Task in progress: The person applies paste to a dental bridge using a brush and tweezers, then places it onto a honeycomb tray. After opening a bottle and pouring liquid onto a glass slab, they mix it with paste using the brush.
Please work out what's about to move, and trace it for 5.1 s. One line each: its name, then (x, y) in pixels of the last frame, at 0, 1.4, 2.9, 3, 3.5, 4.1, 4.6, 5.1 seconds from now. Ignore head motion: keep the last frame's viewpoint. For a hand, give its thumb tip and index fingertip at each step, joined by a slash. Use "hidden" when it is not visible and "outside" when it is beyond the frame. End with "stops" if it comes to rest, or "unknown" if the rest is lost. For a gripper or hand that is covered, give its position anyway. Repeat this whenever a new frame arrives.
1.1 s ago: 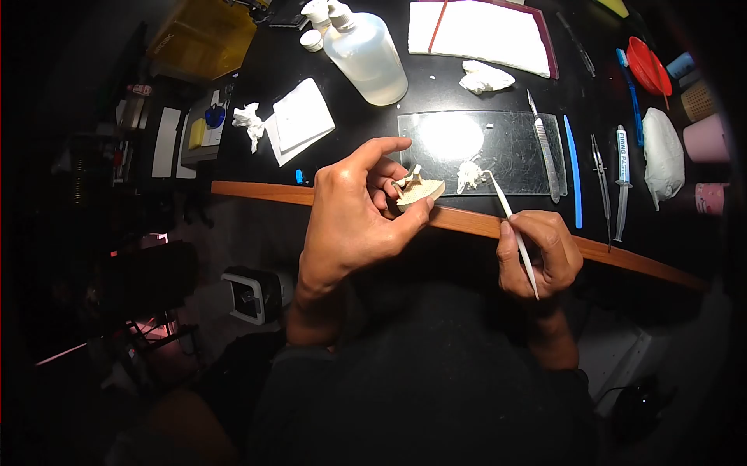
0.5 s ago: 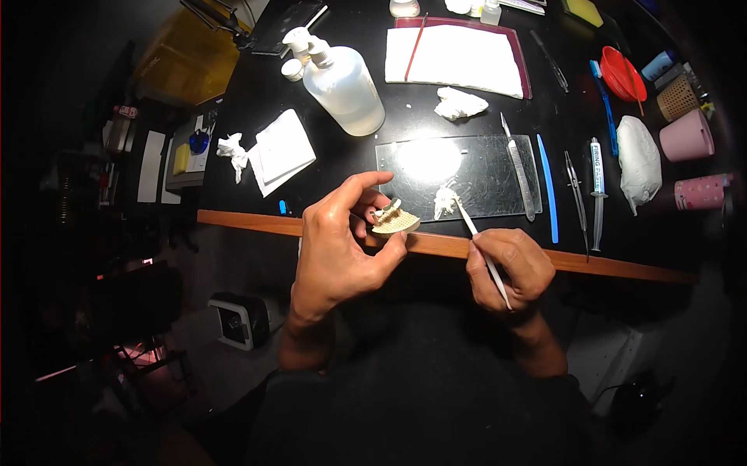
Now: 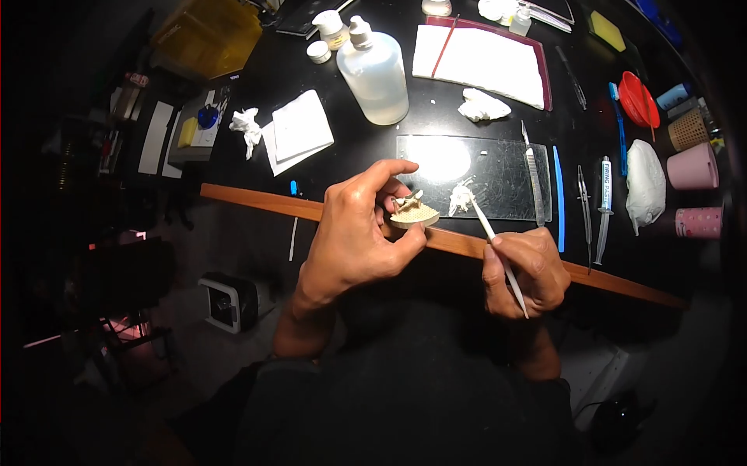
white angled-tip applicator brush: (497, 250) (456, 247) (458, 246) (461, 246) (494, 250) (496, 250) (486, 251) (469, 245)
right hand: (490, 248)/(497, 239) (449, 253)/(449, 245) (450, 250)/(452, 242) (454, 248)/(457, 241) (487, 247)/(488, 238) (488, 245)/(489, 238) (474, 248)/(478, 240) (457, 247)/(461, 237)

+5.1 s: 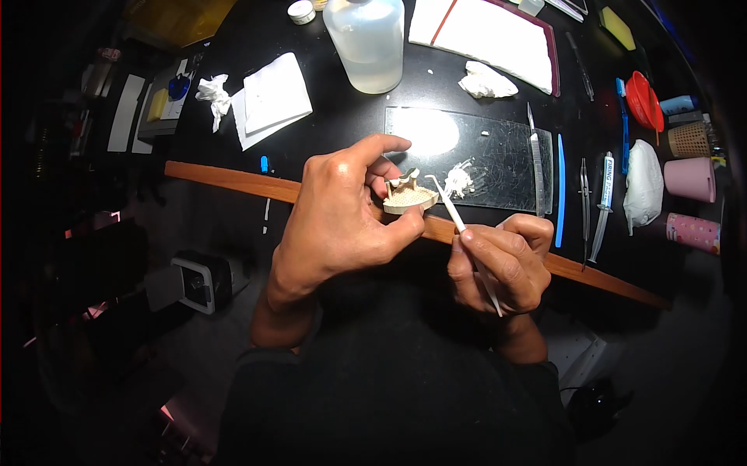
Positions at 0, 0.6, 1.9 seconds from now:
white angled-tip applicator brush: (468, 240) (490, 245) (459, 251)
right hand: (453, 240)/(462, 232) (483, 239)/(488, 233) (445, 250)/(449, 244)

